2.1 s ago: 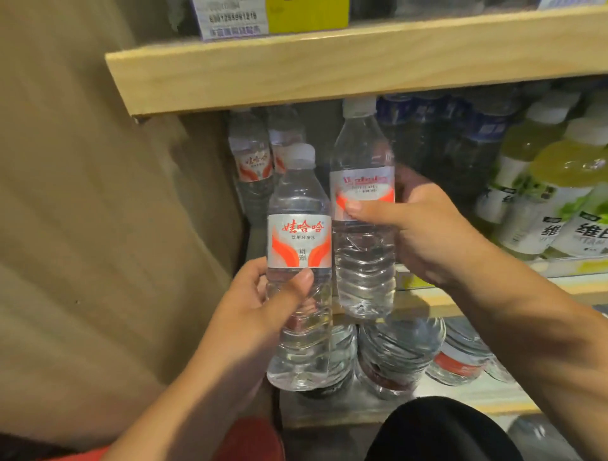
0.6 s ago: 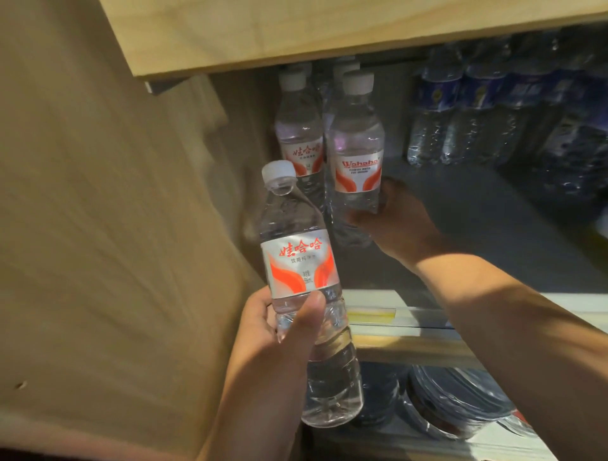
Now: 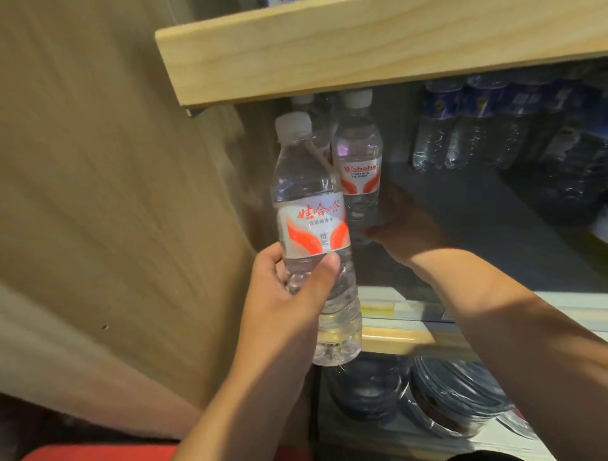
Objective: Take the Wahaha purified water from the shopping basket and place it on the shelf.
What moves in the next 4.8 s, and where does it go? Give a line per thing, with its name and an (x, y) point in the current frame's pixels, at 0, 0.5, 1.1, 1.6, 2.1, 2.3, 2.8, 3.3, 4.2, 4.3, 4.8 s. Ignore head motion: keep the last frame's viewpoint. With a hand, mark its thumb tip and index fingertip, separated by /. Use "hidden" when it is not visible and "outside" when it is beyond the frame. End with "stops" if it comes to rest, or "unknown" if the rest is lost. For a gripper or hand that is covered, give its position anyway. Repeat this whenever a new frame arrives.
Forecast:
Wahaha red-label water bottle: (359, 169) (374, 173) (362, 174) (363, 175) (360, 175) (359, 175) (355, 172) (368, 174) hidden hidden hidden
Wahaha red-label water bottle: (316, 242) (335, 194) (312, 198) (313, 190) (312, 181) (311, 181) (308, 176) (321, 182) hidden hidden hidden
left hand: (338, 261)/(314, 239) (357, 216)/(315, 217) (326, 215)/(294, 198) (319, 214)/(298, 194) (315, 221)/(302, 203) (311, 219)/(293, 197) (314, 215)/(298, 199) (457, 276)/(413, 244) unknown
right hand: (354, 226)/(371, 183) (360, 236)/(374, 192) (361, 235)/(369, 192) (357, 236)/(368, 197) (351, 226)/(363, 200) (365, 222)/(374, 197) (366, 223)/(370, 198) (498, 293)/(516, 240) unknown

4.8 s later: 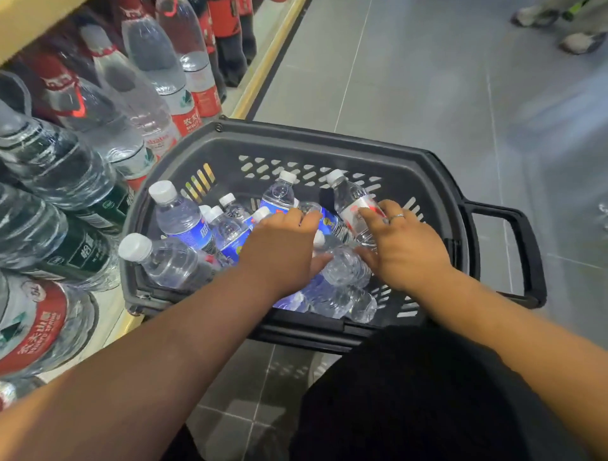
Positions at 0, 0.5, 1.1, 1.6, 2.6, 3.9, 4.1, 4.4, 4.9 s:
Wahaha red-label water bottle: (342, 266) (353, 262) (319, 261) (306, 246) (279, 208) (229, 193) (171, 179) outside hidden
Wahaha red-label water bottle: (361, 214) (362, 217) (357, 232) (366, 244) (360, 243) (314, 187) (281, 167) (111, 155) hidden
left hand: (330, 254)/(315, 216) (364, 271)/(344, 243) (302, 263)/(294, 226) (259, 271)/(256, 225) (289, 224)/(255, 197) (247, 171)/(219, 163) (185, 152)/(160, 147) outside unknown
right hand: (356, 244)/(364, 202) (365, 245)/(363, 200) (362, 247)/(360, 208) (363, 222)/(365, 221) (337, 230)/(343, 230) (292, 164)/(282, 168) (254, 143)/(248, 142) (46, 119)/(53, 124) unknown

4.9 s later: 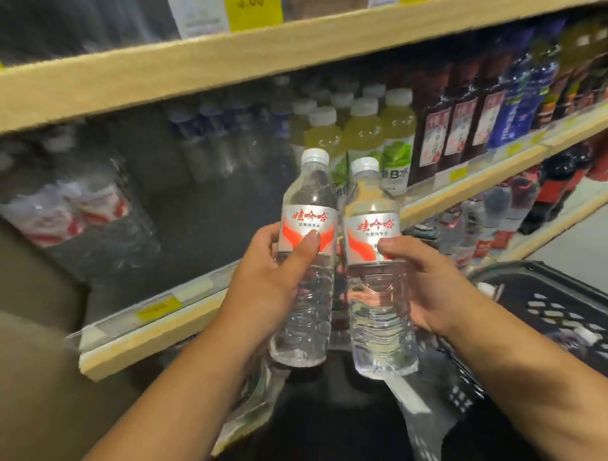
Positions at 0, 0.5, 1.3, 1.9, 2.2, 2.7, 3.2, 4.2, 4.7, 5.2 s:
Wahaha red-label water bottle: (306, 259) (128, 297) (64, 322) (73, 323) (66, 320) (50, 279) (39, 244) (52, 245) (40, 243) (50, 242)
Wahaha red-label water bottle: (376, 268) (230, 261) (113, 209) (120, 227) (113, 215) (123, 216) (131, 214) (120, 217) stops
left hand: (312, 229)/(296, 223) (123, 269)/(119, 260) (45, 296)/(56, 292) (58, 298)/(61, 296) (54, 292)/(49, 292) (62, 266)/(21, 261) (56, 248)/(10, 244) (70, 261)/(24, 242) (92, 276)/(65, 274) (74, 293)/(77, 285)
right hand: (378, 255)/(339, 243) (207, 238)/(210, 235) (91, 208)/(107, 184) (124, 271)/(125, 227) (115, 252)/(116, 220) (122, 251)/(126, 218) stops

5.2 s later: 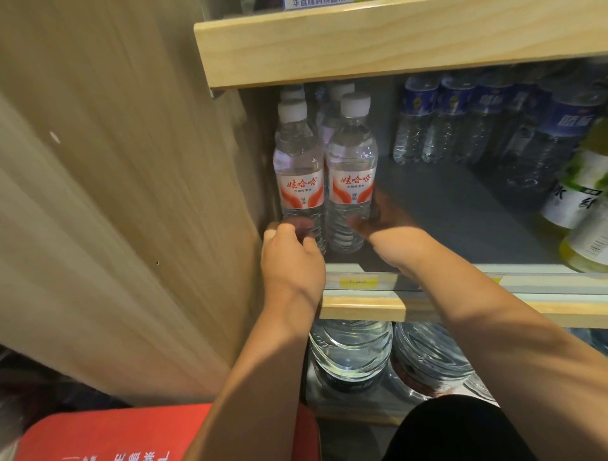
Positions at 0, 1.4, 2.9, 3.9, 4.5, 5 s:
Wahaha red-label water bottle: (300, 183) (288, 175) hidden hidden hidden hidden
Wahaha red-label water bottle: (351, 177) (334, 170) hidden hidden hidden hidden
left hand: (303, 236)/(302, 228) (300, 237)/(296, 211) outside outside outside outside
right hand: (343, 214)/(351, 183) (326, 214)/(341, 183) outside outside outside outside

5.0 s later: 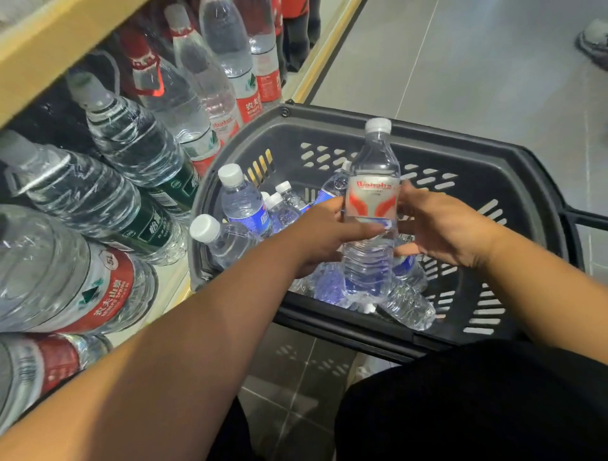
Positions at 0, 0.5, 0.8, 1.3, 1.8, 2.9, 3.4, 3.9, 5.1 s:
Wahaha red-label water bottle: (371, 214) (306, 154) (287, 136) (173, 121) (107, 136) hidden hidden hidden hidden
Wahaha red-label water bottle: (239, 247) (239, 247) (239, 247) (214, 262) (194, 253) hidden hidden hidden hidden
left hand: (377, 230)/(370, 209) (324, 174)/(299, 151) (307, 149)/(278, 130) (208, 133)/(188, 118) (158, 152)/(137, 131) unknown
right hand: (397, 184)/(370, 199) (377, 258)/(383, 220) (324, 244)/(322, 229) (232, 269)/(230, 227) (244, 229)/(243, 194) unknown

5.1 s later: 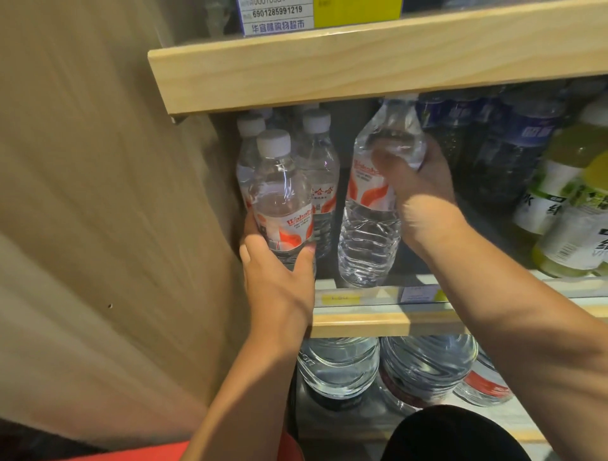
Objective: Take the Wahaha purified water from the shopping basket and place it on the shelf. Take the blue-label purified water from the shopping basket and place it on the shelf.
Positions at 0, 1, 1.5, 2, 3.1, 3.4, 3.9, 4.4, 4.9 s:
Wahaha red-label water bottle: (283, 217) (284, 214) (272, 220) (262, 219) (259, 224) (259, 224) hidden hidden hidden
Wahaha red-label water bottle: (380, 190) (345, 211) (330, 211) (321, 208) (314, 217) (314, 217) (314, 217) hidden hidden
left hand: (307, 243)/(277, 234) (293, 247)/(275, 246) (306, 283)/(285, 249) (297, 285)/(277, 255) (314, 307)/(297, 267) (374, 337)/(361, 282) outside outside outside
right hand: (365, 147)/(390, 127) (331, 236)/(353, 208) (318, 233)/(335, 229) (317, 246)/(342, 261) (339, 265)/(351, 235) (437, 334)/(445, 269) outside outside outside

